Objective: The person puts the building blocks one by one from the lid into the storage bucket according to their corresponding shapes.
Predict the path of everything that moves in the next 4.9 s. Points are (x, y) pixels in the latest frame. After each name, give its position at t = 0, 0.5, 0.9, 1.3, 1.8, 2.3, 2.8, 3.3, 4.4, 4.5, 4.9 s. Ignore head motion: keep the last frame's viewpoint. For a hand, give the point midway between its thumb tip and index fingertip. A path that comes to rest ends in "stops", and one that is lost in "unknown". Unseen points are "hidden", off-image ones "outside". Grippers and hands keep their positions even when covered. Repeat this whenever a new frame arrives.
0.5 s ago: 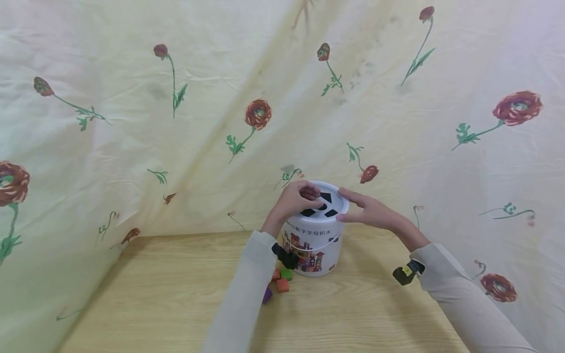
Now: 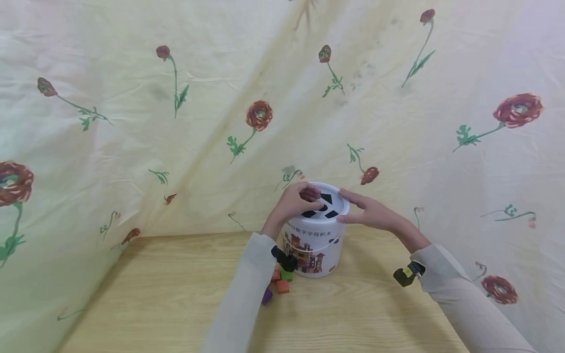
yellow block: hidden hidden hidden (262, 256) (262, 256) (262, 256) (260, 255) (263, 256) (262, 228) (260, 223) (261, 204)
left hand: (331, 198) (329, 198) (320, 195) (292, 201) (275, 231) (272, 248) (274, 257) (276, 259) (274, 230) (273, 224) (274, 205)

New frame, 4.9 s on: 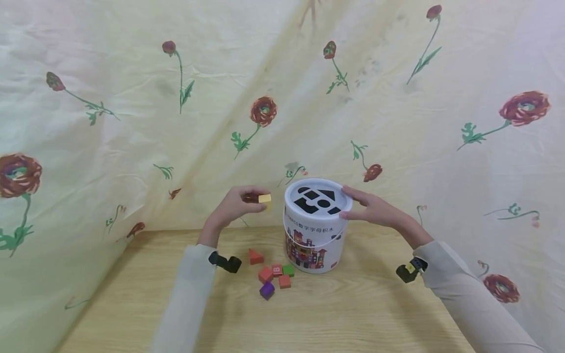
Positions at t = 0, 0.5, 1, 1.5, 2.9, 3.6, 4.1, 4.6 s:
yellow block: (265, 199) (287, 187) (305, 183) (310, 185) hidden hidden hidden hidden
left hand: (277, 201) (299, 188) (318, 183) (322, 185) (323, 188) (313, 190) (289, 201) (278, 242)

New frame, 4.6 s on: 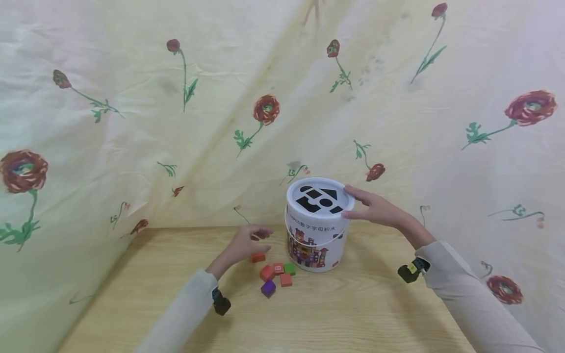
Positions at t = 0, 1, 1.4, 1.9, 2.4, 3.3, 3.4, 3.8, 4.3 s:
plain red cube block: (267, 273) (268, 272) (264, 271) (265, 266) (263, 249) (282, 198) (285, 194) (297, 186) (308, 184)
left hand: (280, 240) (280, 275) (277, 275) (277, 271) (275, 250) (293, 198) (297, 194) (309, 185) (320, 183)

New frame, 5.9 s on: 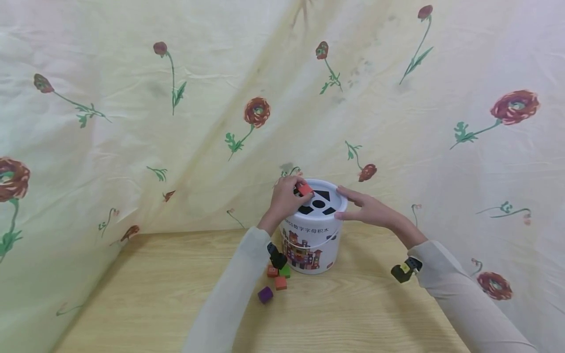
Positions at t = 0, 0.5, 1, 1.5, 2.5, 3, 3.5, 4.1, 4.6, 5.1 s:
red block with letter B: (273, 272) (273, 272) (273, 272) (273, 272) (273, 272) (273, 272) (273, 270) (272, 269) (265, 254) (258, 215)
left hand: (318, 189) (318, 189) (317, 189) (308, 188) (280, 244) (280, 264) (280, 271) (278, 271) (273, 256) (266, 217)

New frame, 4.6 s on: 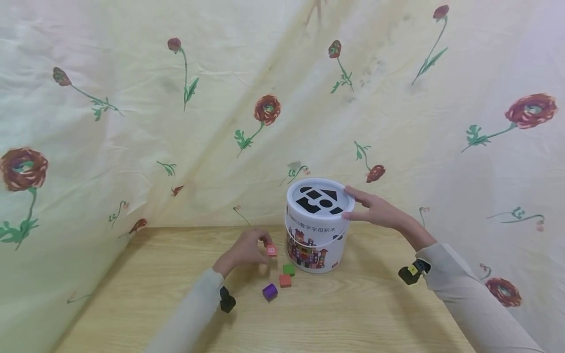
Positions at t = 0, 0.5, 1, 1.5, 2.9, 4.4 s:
red block with letter B: (271, 251) (265, 212) (292, 197) (321, 198) (336, 207) hidden
left hand: (279, 254) (273, 215) (300, 198) (327, 199) (344, 208) (310, 213)

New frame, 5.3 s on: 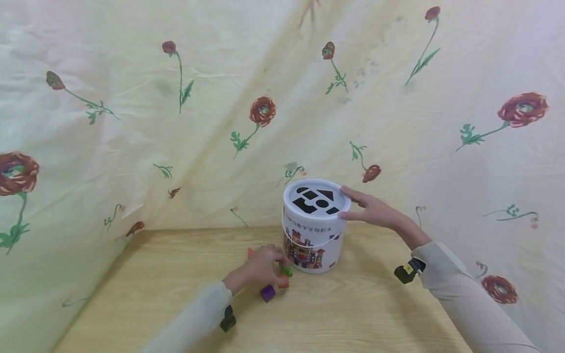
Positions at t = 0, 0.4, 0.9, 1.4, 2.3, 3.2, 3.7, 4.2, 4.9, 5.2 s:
orange-red square block: (283, 281) (283, 282) (282, 281) (282, 281) (280, 243) (319, 199) (331, 201) (333, 204) hidden hidden
left hand: (297, 276) (294, 283) (294, 283) (295, 284) (289, 248) (327, 201) (339, 202) stops

